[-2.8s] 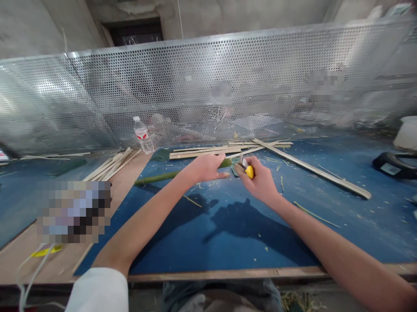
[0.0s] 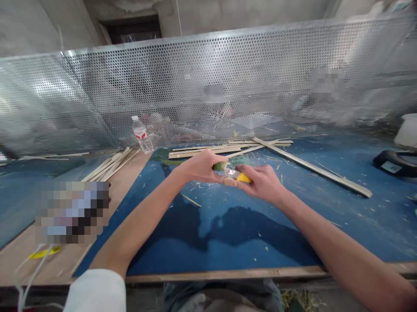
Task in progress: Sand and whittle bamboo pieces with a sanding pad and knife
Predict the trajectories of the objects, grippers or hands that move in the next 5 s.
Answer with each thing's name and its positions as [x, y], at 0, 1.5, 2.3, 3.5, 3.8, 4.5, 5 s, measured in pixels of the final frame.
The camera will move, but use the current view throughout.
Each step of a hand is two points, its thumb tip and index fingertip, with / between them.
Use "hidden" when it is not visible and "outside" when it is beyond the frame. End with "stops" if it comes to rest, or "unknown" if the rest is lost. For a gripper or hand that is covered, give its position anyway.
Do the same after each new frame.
yellow utility knife: [241, 177] [239, 177] [242, 177] [243, 176] [243, 176] [249, 165] [245, 176]
left hand: [234, 185]/[215, 172] [233, 178]/[219, 170] [238, 185]/[220, 176] [239, 186]/[220, 172] [238, 185]/[221, 173] [238, 169]/[221, 168] [239, 184]/[221, 172]
right hand: [233, 182]/[235, 175] [230, 178]/[237, 181] [233, 180]/[239, 180] [234, 180]/[246, 182] [234, 180]/[247, 180] [239, 166]/[248, 174] [235, 181]/[245, 180]

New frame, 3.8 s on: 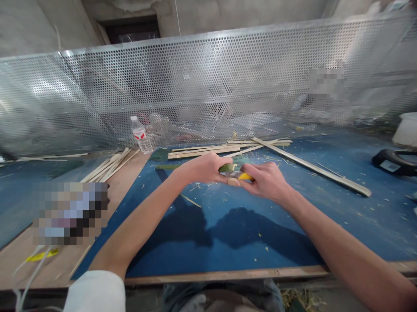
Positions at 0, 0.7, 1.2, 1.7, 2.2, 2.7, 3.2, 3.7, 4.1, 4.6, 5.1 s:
yellow utility knife: [243, 176] [248, 165] [245, 176] [243, 175] [243, 175] [247, 171] [245, 176] [246, 175] [256, 169] [244, 178] [244, 176]
left hand: [238, 185]/[220, 173] [237, 169]/[220, 168] [239, 184]/[221, 172] [239, 185]/[222, 173] [239, 186]/[224, 173] [240, 175]/[222, 171] [240, 186]/[224, 175] [243, 184]/[224, 175] [243, 180]/[220, 173] [242, 191]/[219, 175] [241, 186]/[219, 175]
right hand: [234, 180]/[246, 180] [239, 166]/[248, 173] [234, 181]/[245, 180] [235, 178]/[247, 179] [236, 177]/[246, 178] [237, 171]/[244, 175] [234, 179]/[247, 179] [236, 179]/[245, 179] [244, 167]/[248, 171] [236, 178]/[245, 179] [237, 176]/[249, 179]

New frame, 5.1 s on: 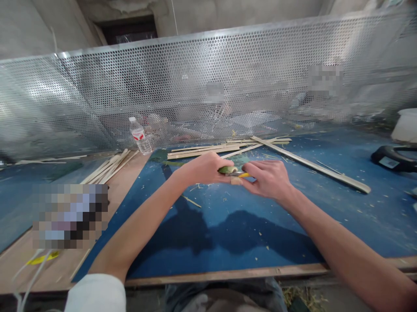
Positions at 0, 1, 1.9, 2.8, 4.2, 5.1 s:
green bamboo piece: [224, 170] [226, 172] [223, 168] [227, 174] [227, 162] [226, 162]
yellow utility knife: [243, 175] [241, 178] [248, 172] [246, 180] [249, 173] [252, 169]
left hand: [240, 185]/[218, 174] [245, 188]/[220, 176] [244, 180]/[219, 174] [246, 191]/[223, 176] [245, 181]/[221, 168] [242, 178]/[226, 166]
right hand: [236, 175]/[249, 178] [233, 181]/[244, 185] [241, 170]/[243, 170] [236, 186]/[247, 182] [239, 175]/[252, 179] [241, 171]/[256, 175]

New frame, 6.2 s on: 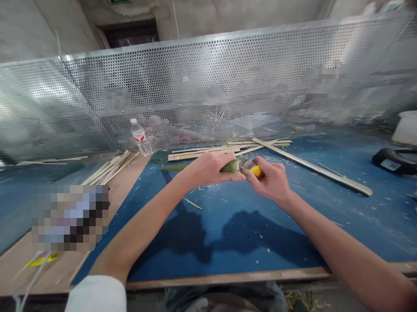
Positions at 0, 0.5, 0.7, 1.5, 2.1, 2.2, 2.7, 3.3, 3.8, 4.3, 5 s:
yellow utility knife: [255, 170] [250, 177] [249, 177] [250, 176] [250, 175] [250, 175] [252, 172] [251, 173] [252, 171] [247, 178] [249, 175]
left hand: [244, 177]/[227, 170] [243, 188]/[228, 171] [244, 187]/[228, 171] [244, 186]/[228, 170] [245, 181]/[226, 169] [244, 183]/[226, 169] [244, 176]/[226, 169] [243, 178]/[228, 168] [244, 173]/[226, 169] [244, 190]/[227, 176] [245, 183]/[230, 177]
right hand: [241, 171]/[255, 177] [237, 181]/[253, 182] [237, 180]/[255, 182] [238, 178]/[254, 181] [239, 176]/[254, 180] [238, 177]/[253, 181] [240, 173]/[254, 179] [238, 176]/[253, 179] [240, 170]/[253, 178] [237, 179]/[253, 184] [237, 177]/[250, 180]

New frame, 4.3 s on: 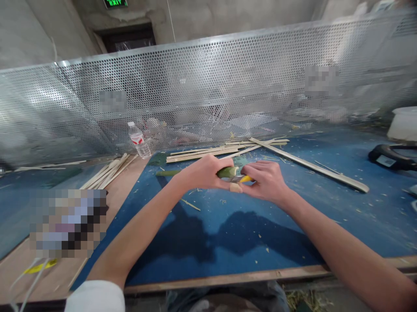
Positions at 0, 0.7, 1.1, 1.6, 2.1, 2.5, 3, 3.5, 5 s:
left hand: [241, 190]/[224, 177] [241, 183]/[227, 178] [240, 183]/[226, 177] [240, 185]/[225, 180] [241, 180]/[226, 179] [242, 187]/[225, 179] [239, 178]/[224, 177] [241, 184]/[226, 173] [240, 189]/[228, 170]

